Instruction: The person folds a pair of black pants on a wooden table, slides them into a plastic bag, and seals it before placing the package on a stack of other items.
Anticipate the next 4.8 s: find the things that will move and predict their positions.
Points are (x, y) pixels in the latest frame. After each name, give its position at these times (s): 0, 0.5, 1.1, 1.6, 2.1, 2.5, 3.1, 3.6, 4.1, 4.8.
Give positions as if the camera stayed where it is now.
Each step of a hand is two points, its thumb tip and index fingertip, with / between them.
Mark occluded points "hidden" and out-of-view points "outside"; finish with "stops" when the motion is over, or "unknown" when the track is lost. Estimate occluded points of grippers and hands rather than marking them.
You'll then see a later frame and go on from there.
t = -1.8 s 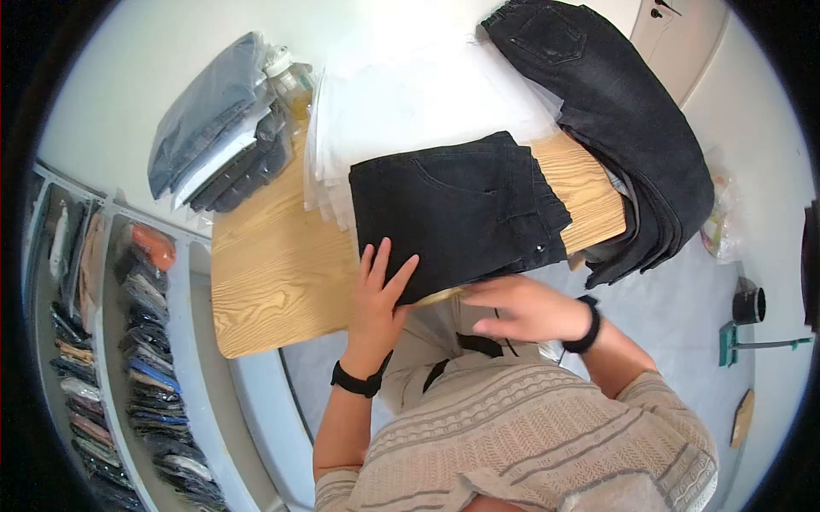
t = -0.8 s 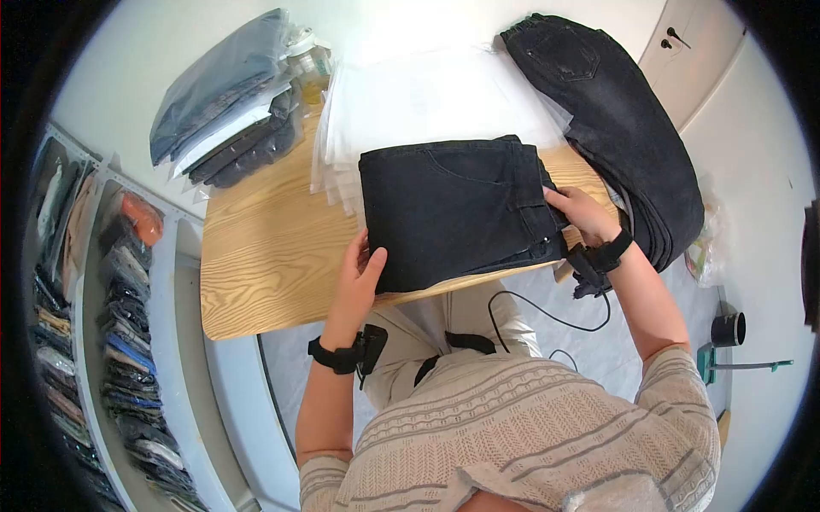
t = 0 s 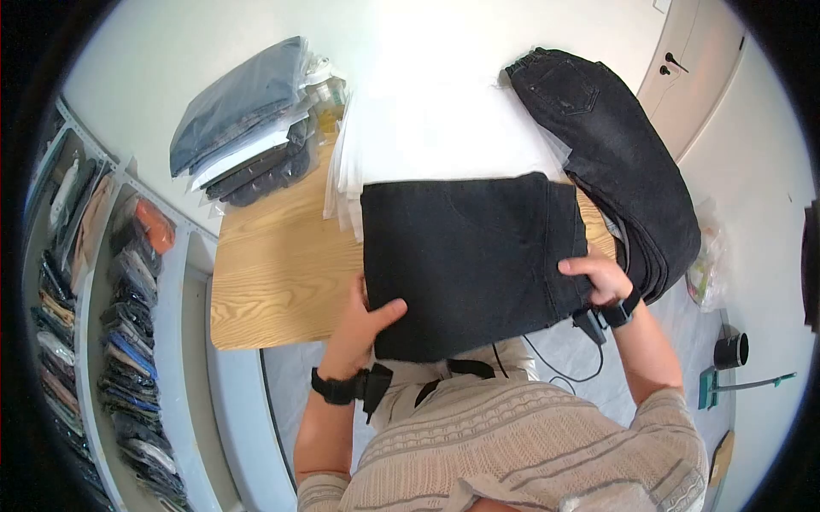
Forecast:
folded black pants: (471, 265) (470, 292) (473, 299) (499, 275) (507, 241) (537, 240) (625, 271) (636, 267) (575, 270) (521, 293)
clear plastic zip bag: (451, 154) (451, 154) (451, 154) (451, 154) (451, 154) (451, 154) (454, 211) (459, 204) (447, 206) (456, 175)
left hand: (405, 302)/(378, 260) (419, 323)/(399, 291) (420, 337)/(391, 302) (442, 321)/(398, 280) (469, 291)/(440, 246) (527, 307)/(516, 252) (411, 292)/(408, 282) (410, 283)/(426, 276) (422, 282)/(450, 241) (446, 246)/(480, 183)
right hand: (561, 269)/(544, 243) (550, 288)/(538, 276) (553, 306)/(544, 284) (591, 287)/(587, 254) (532, 279)/(536, 251) (537, 284)/(552, 254) (658, 279)/(628, 268) (670, 293)/(648, 278) (600, 301)/(594, 262) (542, 308)/(541, 275)

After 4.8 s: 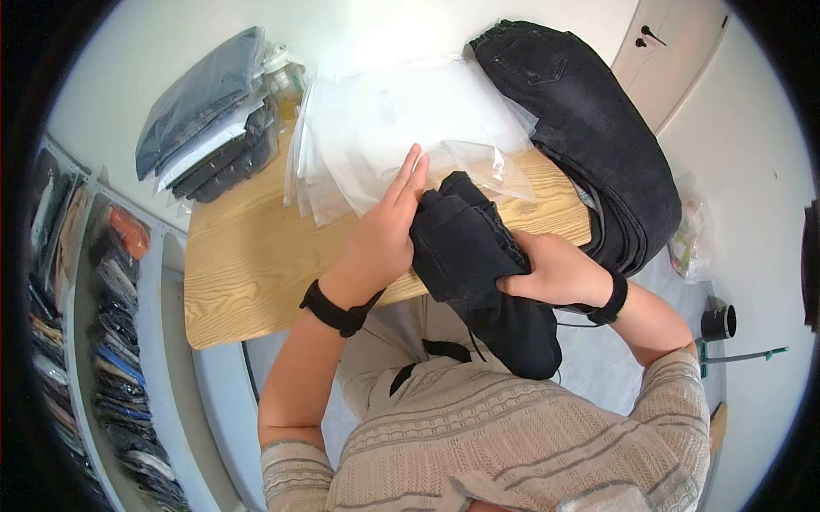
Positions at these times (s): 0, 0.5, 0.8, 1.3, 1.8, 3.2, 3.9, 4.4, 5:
folded black pants: (482, 269) (494, 248) (462, 216) (471, 182) (451, 182) (421, 197) (403, 206) (412, 211) (401, 216)
clear plastic zip bag: (416, 151) (420, 154) (409, 158) (446, 152) (422, 182) (357, 193) (351, 204) (369, 210) (368, 215)
left hand: (396, 224)/(426, 154) (406, 246)/(452, 186) (474, 275)/(535, 243) (401, 256)/(399, 217) (390, 306)/(372, 266) (233, 195)/(211, 188) (443, 297)/(443, 273) (432, 308)/(429, 296) (410, 335)/(410, 326)
right hand: (504, 284)/(504, 248) (508, 246)/(508, 231) (484, 223)/(483, 211) (501, 192)/(496, 189) (469, 183)/(482, 173) (436, 207)/(456, 173) (449, 169)/(433, 154) (465, 259)/(447, 230) (429, 287)/(412, 261)

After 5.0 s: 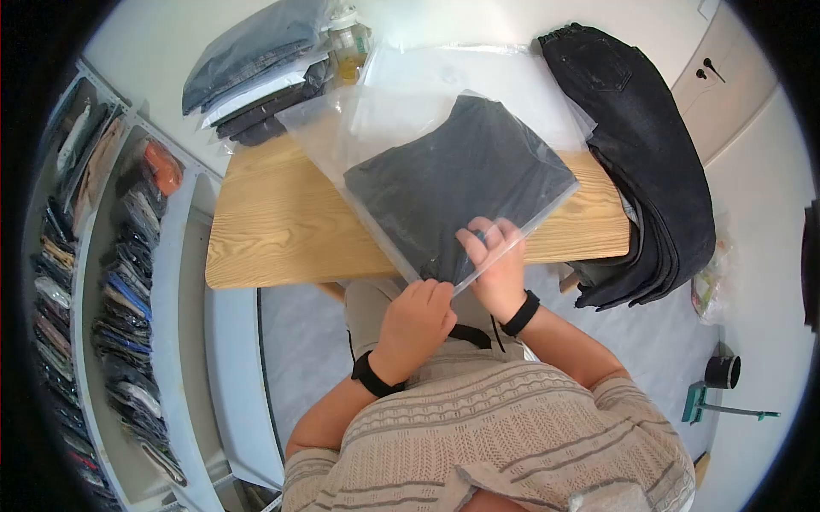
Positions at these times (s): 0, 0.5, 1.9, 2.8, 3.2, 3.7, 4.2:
folded black pants: (455, 188) (442, 191) (426, 191) (398, 195) (393, 203) (356, 213) (361, 204)
clear plastic zip bag: (429, 177) (423, 178) (407, 177) (401, 184) (401, 195) (382, 207) (397, 225)
left hand: (443, 308)/(446, 299) (408, 316)/(408, 307) (409, 306)/(410, 297) (453, 300)/(435, 279) (451, 287)/(458, 277) (461, 316)/(463, 309) (520, 231)/(503, 221)
right hand: (469, 264)/(459, 234) (486, 264)/(480, 232) (482, 185)/(474, 186) (454, 184)/(431, 186) (438, 208)/(425, 227) (408, 205)/(391, 215) (416, 213)/(411, 229)

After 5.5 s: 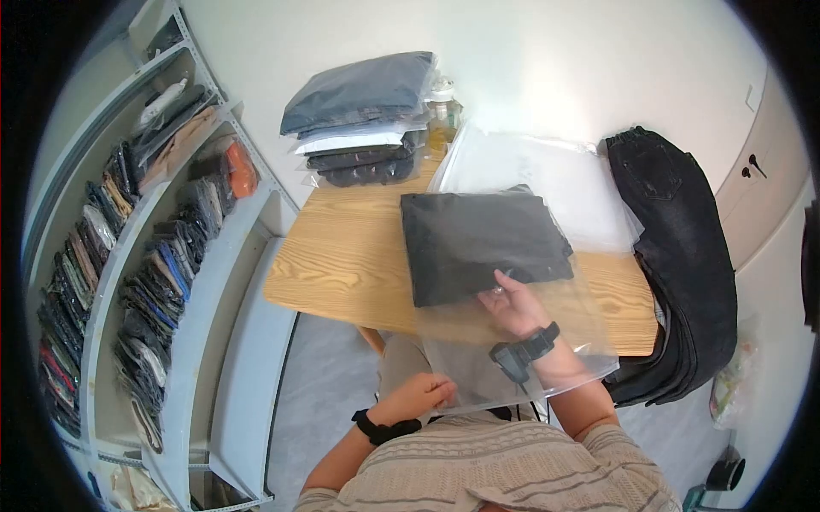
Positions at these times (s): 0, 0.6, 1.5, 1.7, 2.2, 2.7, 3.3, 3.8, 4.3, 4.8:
folded black pants: (482, 243) (481, 236) (500, 240) (500, 240) (500, 240) (500, 240) (500, 240) (500, 240) (500, 240) (511, 256)
clear plastic zip bag: (500, 301) (494, 296) (501, 300) (500, 303) (499, 307) (499, 308) (503, 306) (499, 302) (511, 307) (525, 309)
left hand: (456, 388)/(449, 400) (436, 394)/(428, 400) (418, 358)/(420, 367) (414, 371)/(414, 382) (410, 374)/(409, 389) (417, 374)/(414, 389) (418, 375)/(415, 392) (391, 367)/(381, 386) (390, 347)/(388, 322) (411, 331)/(433, 305)
right hand: (497, 271)/(488, 271) (496, 258)/(487, 256) (558, 402)/(547, 397) (571, 413)/(562, 408) (426, 405)/(421, 395) (438, 391)/(433, 384) (434, 392)/(434, 389) (505, 380)/(506, 375) (608, 363)/(619, 332) (601, 353)/(605, 324)

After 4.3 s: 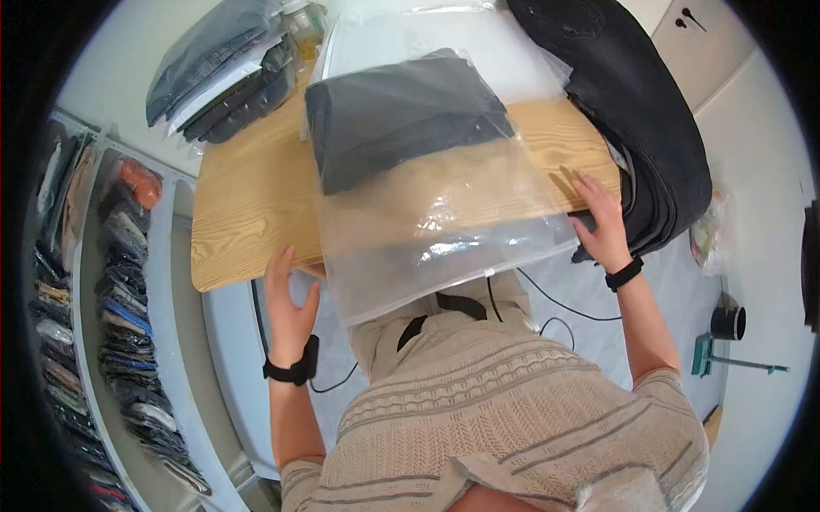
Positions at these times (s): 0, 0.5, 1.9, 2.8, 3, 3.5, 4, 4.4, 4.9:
folded black pants: (404, 120) (415, 129) (411, 147) stops
clear plastic zip bag: (433, 186) (448, 183) (412, 147) (417, 151) (413, 149) (405, 138) (414, 142) stops
left hand: (315, 283)/(300, 257) (328, 256)/(335, 218) (314, 180)/(326, 200) (317, 194)/(327, 210) (319, 196)/(328, 211) (327, 174)/(316, 140) (401, 180)/(393, 131) unknown
right hand: (574, 222)/(576, 183) (561, 211)/(556, 175) (520, 110)/(518, 136) (531, 120)/(528, 142) (507, 129)/(510, 84) (384, 186)/(379, 147) (459, 135)/(445, 109) (455, 137)/(442, 116) (454, 141)/(444, 119)

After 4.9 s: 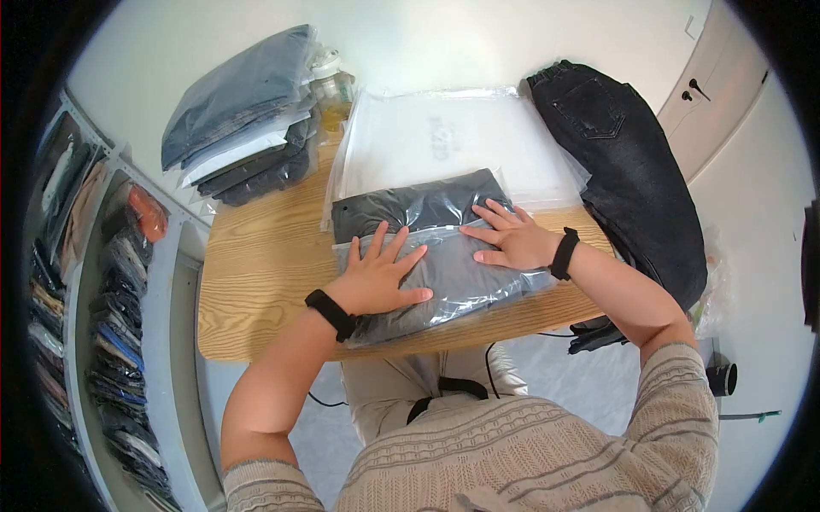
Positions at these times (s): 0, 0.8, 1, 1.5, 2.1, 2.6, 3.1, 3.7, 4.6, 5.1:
folded black pants: (432, 251) (432, 251) (432, 251) (432, 251) (432, 251) (432, 251) (432, 251) (431, 253) (451, 236) (427, 285)
clear plastic zip bag: (437, 255) (439, 258) (439, 255) (441, 264) (428, 253) (442, 254) (443, 253) (437, 262) (463, 244) (443, 295)
right hand: (477, 260)/(467, 231) (452, 227)/(455, 221) (487, 212)/(488, 204) (475, 271)/(460, 239) (468, 277)/(453, 237) (503, 196)/(501, 189) (527, 202)/(529, 204) (523, 305)/(511, 268) (562, 261)/(572, 223) (551, 313)/(564, 260)

